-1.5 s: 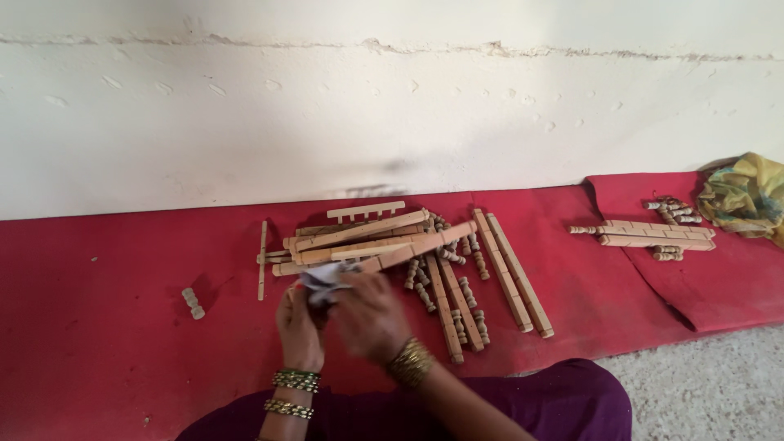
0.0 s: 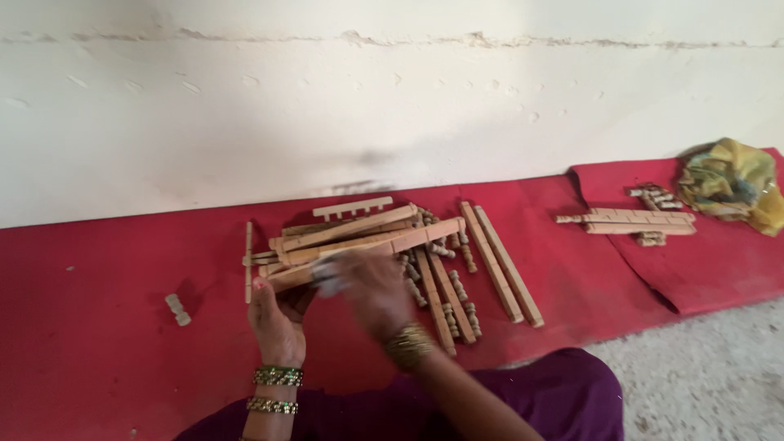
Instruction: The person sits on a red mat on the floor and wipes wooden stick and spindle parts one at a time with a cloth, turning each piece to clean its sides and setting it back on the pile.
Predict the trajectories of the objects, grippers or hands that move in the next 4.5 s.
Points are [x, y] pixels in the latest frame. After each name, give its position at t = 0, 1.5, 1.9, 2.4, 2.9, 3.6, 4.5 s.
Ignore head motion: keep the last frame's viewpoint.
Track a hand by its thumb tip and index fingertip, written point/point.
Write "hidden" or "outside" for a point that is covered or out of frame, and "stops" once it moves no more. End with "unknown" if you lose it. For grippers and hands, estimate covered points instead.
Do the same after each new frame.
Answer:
long grooved wooden stick: [365, 254] [370, 251] [369, 251] [373, 264] [365, 258] [366, 255] [385, 269]
small grey-white cloth: [328, 274] [378, 246] [466, 219] [382, 254] [446, 224] [465, 221] [322, 280]
left hand: [255, 281]/[274, 277] [270, 275]/[292, 268] [261, 269]/[290, 266] [287, 282]/[303, 281] [270, 281]/[288, 268] [267, 279]/[285, 265] [286, 283]/[303, 271]
right hand: [354, 267]/[345, 260] [406, 248]/[387, 234] [471, 222]/[469, 213] [399, 246]/[390, 245] [444, 216]/[443, 213] [470, 219]/[470, 216] [343, 286]/[336, 277]

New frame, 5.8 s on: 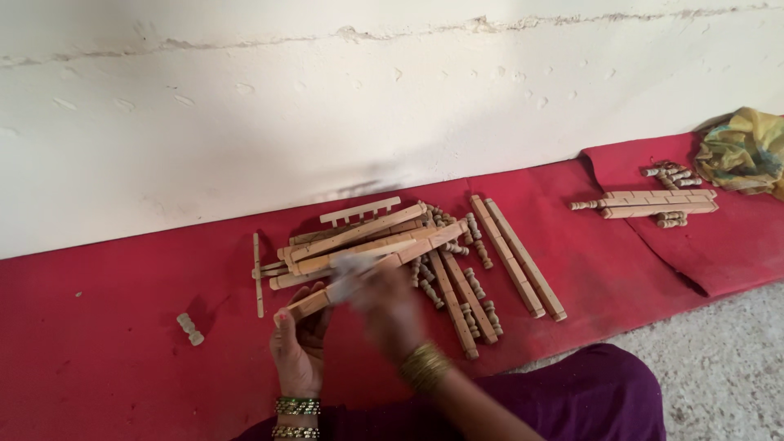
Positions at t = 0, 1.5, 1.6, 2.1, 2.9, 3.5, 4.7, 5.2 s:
long grooved wooden stick: [375, 271] [377, 272] [374, 278] [387, 278] [383, 281] [384, 277] [393, 279] [384, 274]
small grey-white cloth: [350, 276] [374, 264] [450, 234] [347, 290] [390, 259] [477, 226] [312, 307] [465, 229]
right hand: [367, 289]/[358, 266] [389, 269]/[374, 268] [458, 248]/[446, 227] [356, 298]/[359, 279] [390, 268]/[387, 262] [480, 238]/[479, 225] [332, 312]/[322, 300] [462, 237]/[463, 234]

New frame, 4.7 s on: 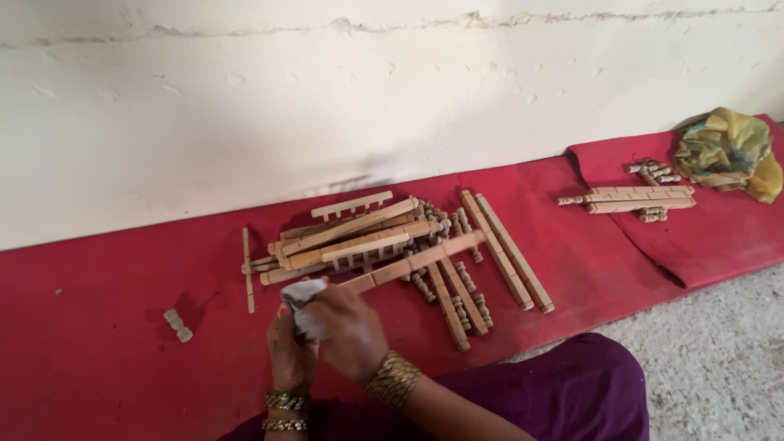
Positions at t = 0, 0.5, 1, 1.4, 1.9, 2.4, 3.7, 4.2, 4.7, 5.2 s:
small grey-white cloth: [305, 303] [455, 225] [396, 251] [464, 224] [439, 230] [424, 221] [480, 240] [342, 281] [340, 281] [468, 225]
left hand: [278, 305]/[302, 288] [280, 301]/[304, 279] [272, 306]/[296, 286] [274, 304]/[299, 281] [295, 301]/[314, 305] [289, 302]/[313, 300] [300, 297]/[318, 293] [301, 305]/[320, 291] [307, 304]/[325, 300] [292, 304]/[314, 285]
right hand: [325, 307]/[315, 295] [452, 233]/[453, 230] [400, 264]/[395, 254] [463, 232]/[467, 225] [425, 238]/[428, 239] [416, 233]/[414, 228] [474, 254]/[476, 244] [361, 281]/[357, 281] [365, 274]/[363, 269] [476, 217]/[473, 213]

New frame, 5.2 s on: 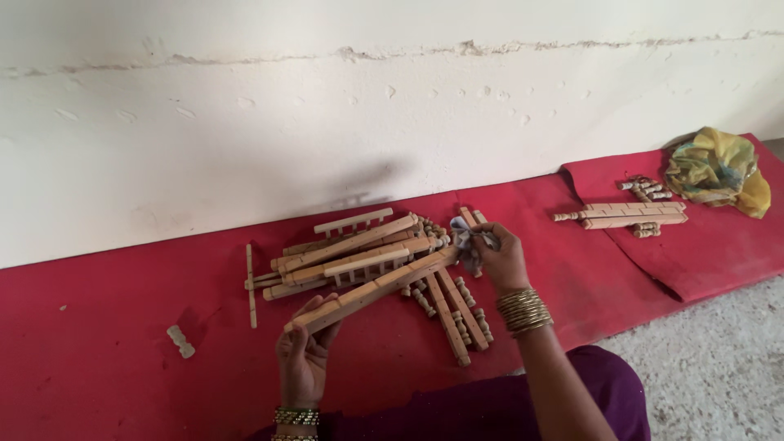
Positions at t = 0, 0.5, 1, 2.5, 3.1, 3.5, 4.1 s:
small grey-white cloth: [467, 241] [470, 253] [343, 298] [426, 247] [475, 252] [335, 307] [420, 256]
right hand: [474, 233]/[471, 229] [474, 252]/[473, 249] [362, 299]/[351, 304] [430, 245]/[430, 244] [481, 258]/[483, 247] [355, 321]/[337, 299] [417, 265]/[415, 266]

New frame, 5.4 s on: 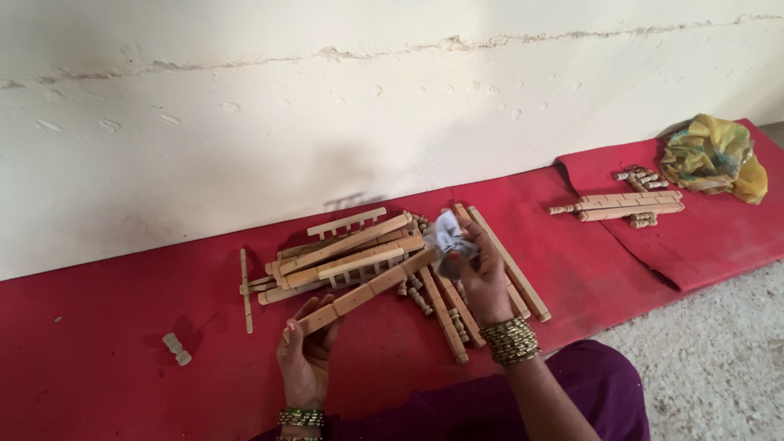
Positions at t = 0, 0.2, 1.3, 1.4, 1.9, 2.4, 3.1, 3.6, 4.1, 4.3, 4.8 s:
small grey-white cloth: [448, 241] [440, 255] [439, 256] [430, 258] [424, 250] [424, 247] [426, 248] [471, 247] [407, 265] [304, 331] [424, 244]
left hand: [288, 320]/[313, 301] [288, 321]/[311, 303] [284, 322]/[310, 303] [286, 321]/[309, 303] [287, 323]/[312, 302] [288, 325]/[310, 303] [293, 325]/[318, 303] [292, 321]/[322, 316] [307, 323]/[326, 314] [299, 324]/[319, 312] [314, 323]/[330, 307]
right hand: [455, 252]/[459, 221] [456, 256]/[453, 236] [441, 258]/[431, 261] [437, 265]/[428, 266] [423, 244]/[420, 246] [427, 261]/[419, 254] [429, 250]/[422, 245] [477, 249]/[473, 235] [417, 269]/[406, 266] [326, 329]/[318, 317] [426, 243]/[425, 241]

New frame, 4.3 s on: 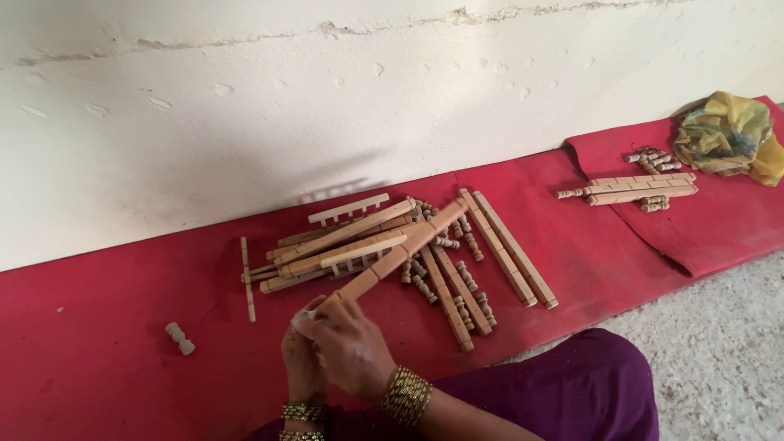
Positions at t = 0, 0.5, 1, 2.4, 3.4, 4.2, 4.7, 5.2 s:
small grey-white cloth: [305, 321] [428, 231] [424, 231] [472, 223] [429, 236] [467, 211] [473, 226] [350, 294]
left hand: [301, 312]/[321, 300] [316, 313]/[331, 296] [292, 316]/[316, 296] [285, 310]/[315, 299] [291, 316]/[315, 296] [282, 319]/[306, 295] [278, 309]/[311, 300] [295, 319]/[319, 298]
right hand: [327, 319]/[319, 307] [429, 230]/[429, 228] [429, 248]/[428, 252] [477, 229]/[476, 223] [430, 240]/[425, 242] [466, 217]/[473, 202] [473, 232]/[475, 219] [373, 277]/[357, 278]

